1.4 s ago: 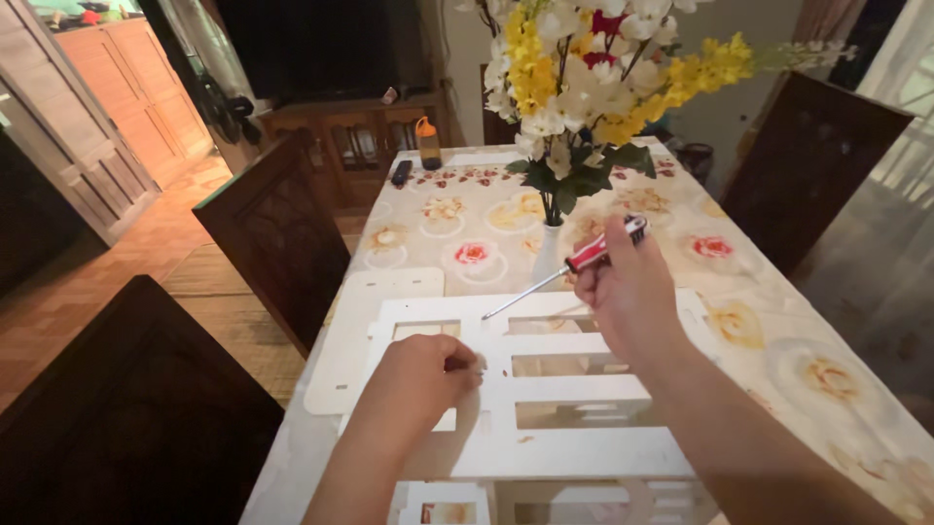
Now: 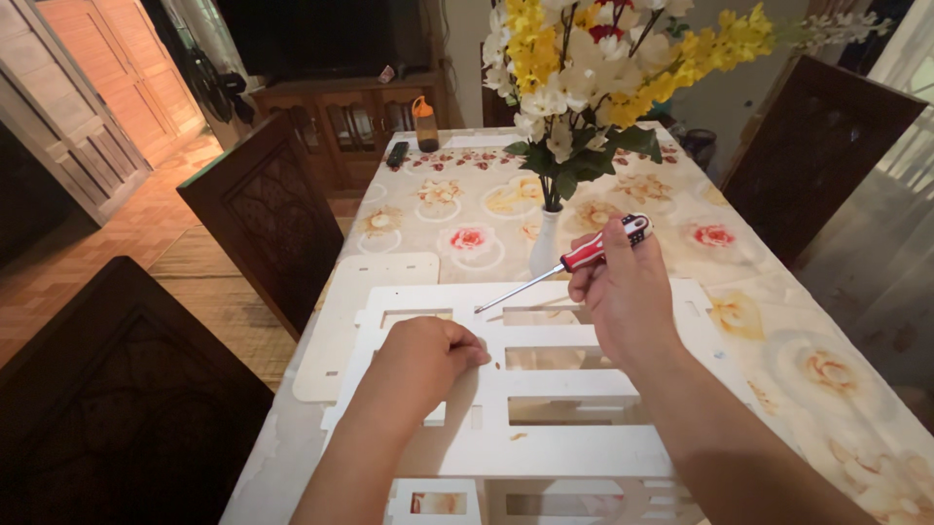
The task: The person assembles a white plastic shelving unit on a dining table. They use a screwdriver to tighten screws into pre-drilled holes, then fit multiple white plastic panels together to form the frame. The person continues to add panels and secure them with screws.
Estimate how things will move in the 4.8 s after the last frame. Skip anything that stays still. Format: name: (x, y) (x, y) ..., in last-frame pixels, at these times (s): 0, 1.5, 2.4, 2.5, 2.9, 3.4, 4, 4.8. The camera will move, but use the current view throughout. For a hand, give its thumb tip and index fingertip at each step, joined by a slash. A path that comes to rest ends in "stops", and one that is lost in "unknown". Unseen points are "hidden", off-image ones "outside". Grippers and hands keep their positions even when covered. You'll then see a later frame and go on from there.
stars-and-stripes handled screwdriver: (575, 260) (529, 252) (517, 262) (515, 262) (511, 259) (523, 259) (488, 266) (470, 254)
left hand: (479, 357)/(477, 356) (477, 357)/(476, 355) (477, 365)/(475, 360) (476, 365)/(475, 359) (477, 364)/(474, 359) (475, 365)/(475, 360) (463, 357)/(465, 333) (486, 357)/(474, 360)
right hand: (619, 223)/(607, 226) (557, 200)/(557, 159) (528, 223)/(532, 172) (528, 222)/(532, 172) (521, 223)/(524, 170) (541, 213)/(543, 169) (483, 242)/(480, 184) (427, 247)/(470, 215)

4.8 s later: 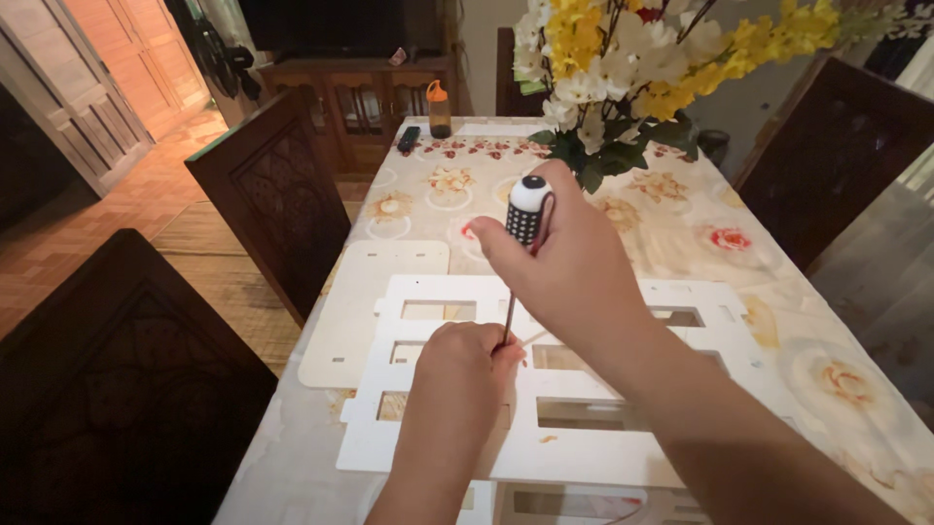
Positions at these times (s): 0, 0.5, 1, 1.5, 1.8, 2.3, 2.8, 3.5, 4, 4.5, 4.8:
stars-and-stripes handled screwdriver: (521, 241) (539, 271) (535, 279) (532, 280) (534, 276) (513, 278) (527, 259) (525, 256) (527, 276) (533, 266) (527, 278)
left hand: (523, 350)/(508, 352) (531, 352)/(515, 354) (535, 353)/(518, 356) (532, 354)/(514, 357) (532, 355)/(516, 355) (526, 355)/(514, 352) (526, 343)/(513, 342) stops
right hand: (477, 230)/(522, 199) (564, 228)/(519, 196) (499, 206)/(587, 227) (545, 241)/(520, 219) (494, 214)/(573, 215) (520, 265)/(493, 215) (492, 186)/(586, 209) (524, 208)/(541, 194) (467, 226)/(496, 193) (547, 211)/(539, 188) (487, 195)/(572, 201)

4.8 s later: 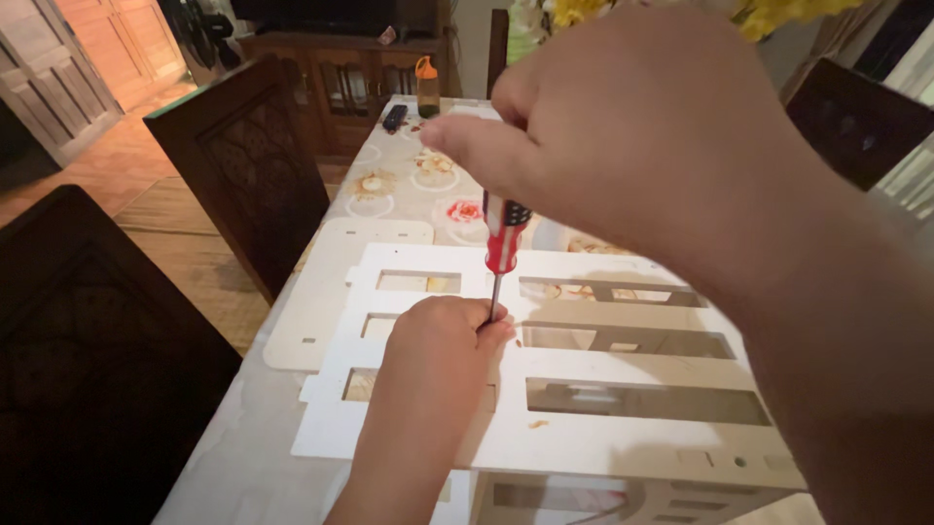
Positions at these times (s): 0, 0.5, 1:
stars-and-stripes handled screwdriver: (502, 245) (502, 226) (516, 220)
right hand: (458, 141)/(559, 158) (521, 174)/(480, 141) (471, 130)/(577, 140)

